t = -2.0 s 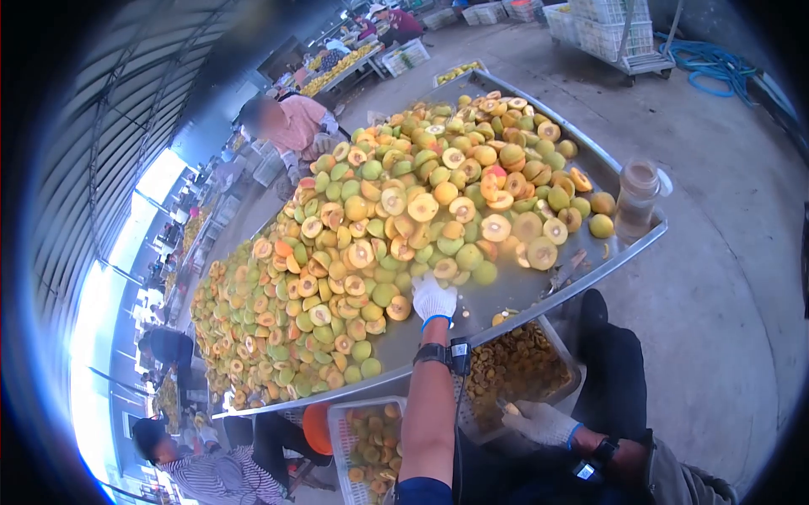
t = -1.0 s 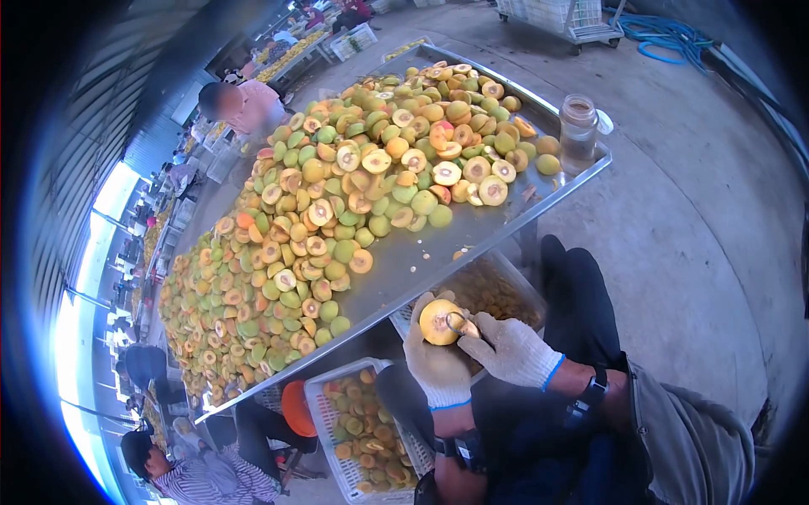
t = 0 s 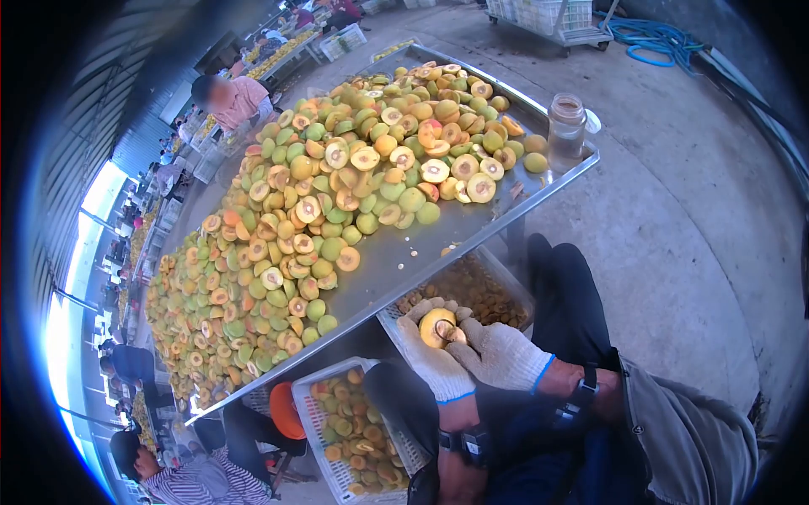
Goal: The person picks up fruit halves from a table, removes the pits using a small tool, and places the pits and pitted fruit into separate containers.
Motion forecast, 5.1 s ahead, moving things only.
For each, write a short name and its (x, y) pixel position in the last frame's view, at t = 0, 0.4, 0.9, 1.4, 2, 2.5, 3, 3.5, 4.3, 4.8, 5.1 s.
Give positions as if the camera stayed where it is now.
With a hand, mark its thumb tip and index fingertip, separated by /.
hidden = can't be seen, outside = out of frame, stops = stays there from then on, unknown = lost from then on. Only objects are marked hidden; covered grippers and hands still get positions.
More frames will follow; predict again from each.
small metal pitting tool: (451, 332) (459, 325) (461, 328) (463, 336) (464, 341) (469, 346) (475, 357) (480, 317) (473, 318) (472, 315) (458, 314)
yellow peach half: (437, 327) (445, 321) (446, 326) (447, 329) (452, 333) (463, 335) (473, 346) (411, 339) hidden hidden hidden
orange-yellow peach half: (348, 259) (348, 259) (348, 259) (348, 259) (348, 259) (348, 259) (348, 259) (348, 259) (348, 257) (386, 285) (439, 314)
left hand: (399, 322)/(429, 307) (401, 317)/(435, 301) (409, 319)/(442, 305) (409, 318)/(449, 305) (415, 321)/(453, 312) (424, 311)/(474, 317) (441, 320)/(482, 338) (415, 331)/(411, 323) (354, 252)/(351, 262) (383, 280)/(384, 268) (424, 320)/(429, 294)
right hand: (452, 345)/(466, 333) (460, 339)/(470, 330) (462, 343)/(470, 336) (462, 346)/(469, 351) (463, 352)/(472, 377) (470, 357)/(484, 385) (479, 362)/(498, 384) (486, 312)/(489, 346) (476, 319)/(481, 343) (476, 323)/(481, 340) (465, 328)/(473, 327)

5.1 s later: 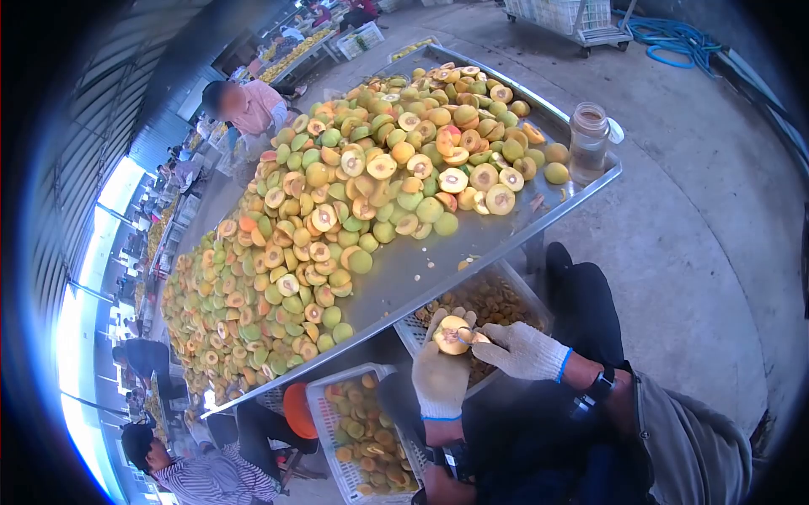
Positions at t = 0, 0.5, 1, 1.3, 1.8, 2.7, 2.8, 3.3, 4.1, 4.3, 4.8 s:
small metal pitting tool: (471, 335) (465, 343) (471, 345) (473, 350) (473, 360) (471, 351) (478, 337) (494, 315) (502, 316) (488, 324) (480, 342)
orange-yellow peach half: (453, 335) (450, 347) (461, 347) (465, 347) (465, 353) (439, 353) (384, 372) hidden hidden hidden hidden
green peach half: (445, 223) (445, 223) (445, 223) (445, 223) (445, 223) (445, 223) (445, 223) (445, 223) (419, 270) (441, 313) (464, 341)
left hand: (437, 341)/(444, 312) (418, 344)/(441, 325) (438, 337)/(454, 325) (436, 335)/(461, 324) (437, 336)/(468, 333) (421, 340)/(440, 334) (362, 362)/(376, 354) (441, 244)/(428, 231) (407, 272)/(411, 254) (421, 325)/(428, 289) (439, 339)/(449, 316)
right hand: (478, 350)/(486, 346) (469, 352)/(473, 352) (470, 355)/(475, 342) (473, 357)/(480, 347) (473, 364)/(485, 386) (480, 350)/(498, 377) (483, 338)/(500, 368) (498, 318)/(502, 347) (503, 322)/(501, 345) (494, 335)/(493, 350) (483, 355)/(484, 342)

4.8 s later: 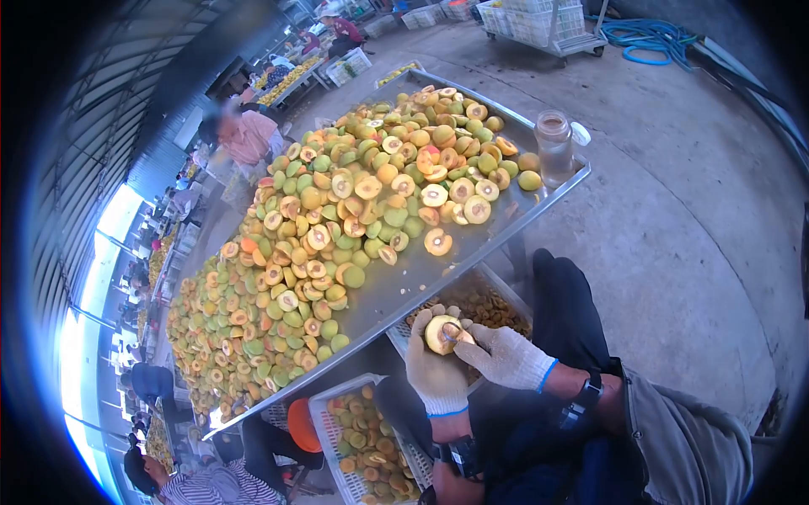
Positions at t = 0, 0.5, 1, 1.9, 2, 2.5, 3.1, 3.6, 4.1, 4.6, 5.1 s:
small metal pitting tool: (458, 335) (456, 334) (457, 346) (457, 365) (454, 360) (463, 319) (479, 312) (472, 308) (463, 333) (454, 341) (452, 341)
green peach half: (442, 333) (443, 331) (443, 336) (449, 352) (445, 348) hidden hidden hidden hidden hidden hidden
orange-fleshed peach half: (437, 241) (437, 241) (437, 241) (437, 241) (437, 241) (437, 241) (438, 234) (458, 326) (454, 343) (439, 338) (441, 340)
left hand: (419, 332)/(428, 312) (412, 324)/(432, 311) (402, 320)/(446, 321) (420, 326)/(451, 348) (413, 327)/(444, 344) (317, 381)/(311, 386) (453, 239)/(438, 239) (448, 320)/(456, 313) (439, 340)/(455, 329) (409, 337)/(433, 320) (409, 338)/(435, 318)
right hand: (460, 345)/(463, 336) (455, 343)/(464, 336) (456, 354)/(465, 356) (462, 366)/(487, 382) (463, 364)/(486, 381) (467, 319)/(483, 352) (477, 319)/(484, 338) (470, 326)/(466, 314) (459, 346)/(466, 336) (462, 353)/(472, 344) (454, 350)/(463, 345)

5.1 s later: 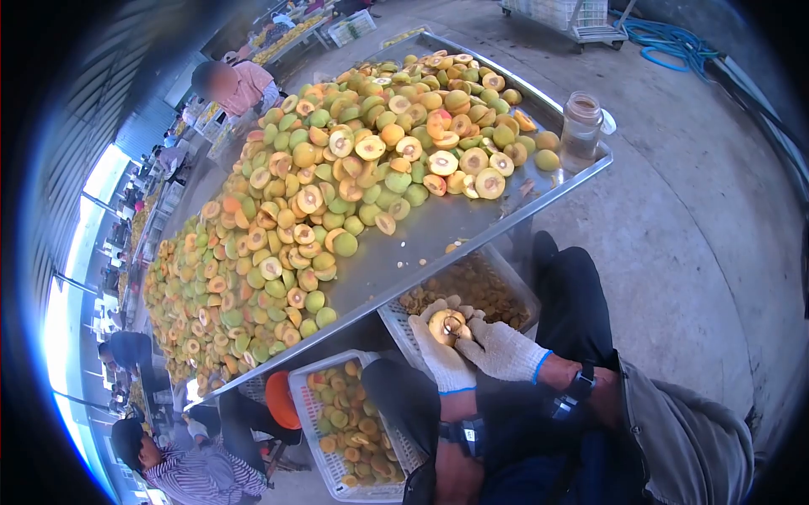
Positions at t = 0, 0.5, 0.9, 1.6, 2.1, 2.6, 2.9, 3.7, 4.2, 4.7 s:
small metal pitting tool: (458, 327) (459, 333) (466, 337) (476, 345) (482, 350) (478, 338) (470, 325) (467, 321) (481, 304) (467, 323)
orange-fleshed peach half: (446, 326) (449, 326) (459, 328) (474, 332) (487, 338) (428, 337) hidden hidden hidden hidden
yellow-green peach half: (384, 223) (384, 223) (384, 223) (384, 223) (384, 223) (384, 223) (384, 223) (395, 226) (430, 301) (450, 324)
left hand: (410, 321)/(439, 300) (430, 314)/(447, 306) (435, 315)/(458, 312) (463, 314)/(485, 321) (487, 324)/(503, 334) (442, 328)/(429, 319) (305, 379)/(304, 379) (401, 223)/(393, 228) (404, 301)/(426, 284) (428, 315)/(442, 299)
right hand: (460, 338)/(468, 332) (459, 345)/(465, 343) (464, 348)/(473, 359) (471, 355)/(490, 375) (487, 352)/(504, 371) (483, 335)/(500, 368) (475, 326)/(486, 354) (470, 331)/(480, 345) (485, 313)/(486, 328) (471, 333)/(481, 335)

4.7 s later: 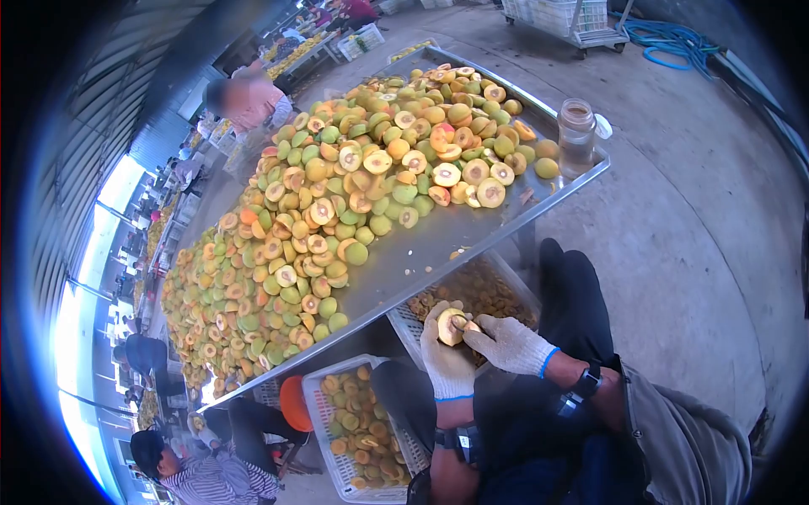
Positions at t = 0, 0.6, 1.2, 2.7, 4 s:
small metal pitting tool: (465, 324) (462, 329) (465, 343) (481, 306) (449, 319)
green peach half: (355, 254) (355, 254) (355, 254) (355, 254) (430, 322)
left hand: (429, 317)/(444, 302) (417, 317)/(445, 307) (419, 312)/(461, 320) (317, 330)/(311, 329) (397, 316)/(427, 298)
right hand: (469, 333)/(480, 336) (464, 335)/(466, 330) (463, 348)/(472, 364) (484, 308)/(488, 335) (451, 329)/(461, 336)

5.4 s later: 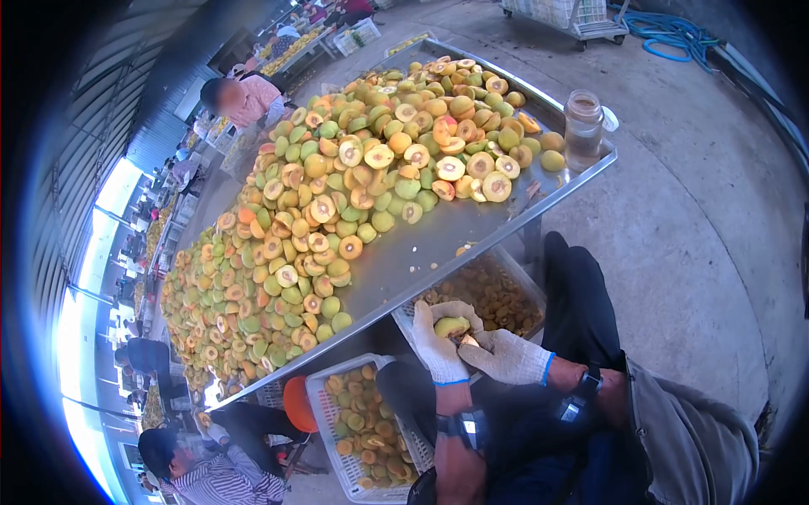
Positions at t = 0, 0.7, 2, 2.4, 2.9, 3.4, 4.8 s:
small metal pitting tool: (465, 340) (466, 343) (479, 311) (469, 316) (464, 325) (471, 325) (480, 342)
golden peach half: (338, 268) (338, 268) (338, 268) (341, 273) (421, 319) (460, 323) (474, 331)
left hand: (414, 307)/(457, 310) (423, 306)/(470, 320) (335, 280)/(344, 293) (340, 276)/(345, 279) (417, 317)/(430, 301) (432, 313)/(450, 295) (430, 311)/(474, 312)
right hand: (462, 348)/(469, 356) (466, 347)/(478, 376) (480, 316)/(490, 339) (469, 324)/(481, 342) (465, 339)/(471, 343) (474, 337)/(478, 332) (479, 352)/(482, 363)

